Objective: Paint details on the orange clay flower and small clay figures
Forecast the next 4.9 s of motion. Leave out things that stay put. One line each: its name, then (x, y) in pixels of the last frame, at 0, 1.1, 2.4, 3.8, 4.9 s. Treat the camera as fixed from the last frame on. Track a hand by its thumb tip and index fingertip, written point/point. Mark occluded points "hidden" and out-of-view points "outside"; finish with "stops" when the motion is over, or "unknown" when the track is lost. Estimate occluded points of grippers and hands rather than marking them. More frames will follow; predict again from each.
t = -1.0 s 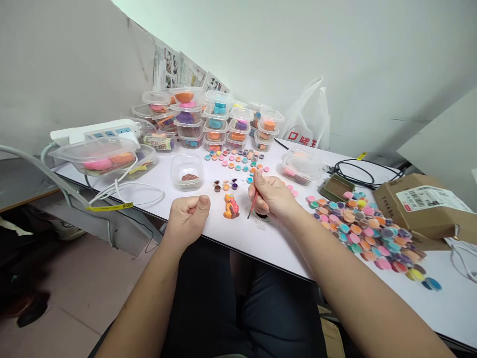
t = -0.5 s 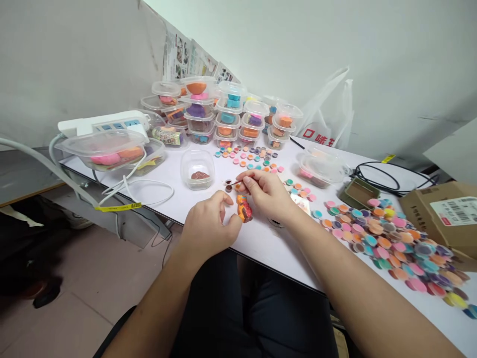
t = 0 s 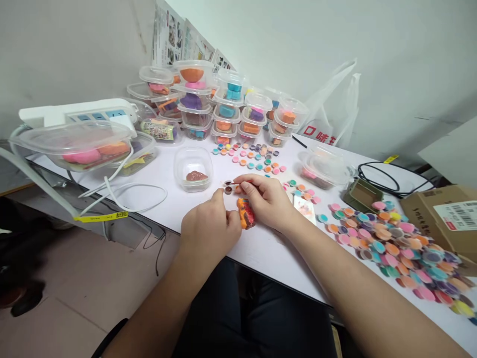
thin red paintbrush: (238, 183) (264, 208) (261, 204) (262, 212) (274, 214)
left hand: (225, 212)/(222, 193) (242, 227)/(237, 195) (256, 230)/(241, 197) (251, 230)/(240, 194) (249, 225)/(239, 195)
right hand: (243, 183)/(233, 184) (261, 187)/(260, 202) (260, 187)/(258, 201) (262, 196)/(259, 210) (278, 199)/(268, 210)

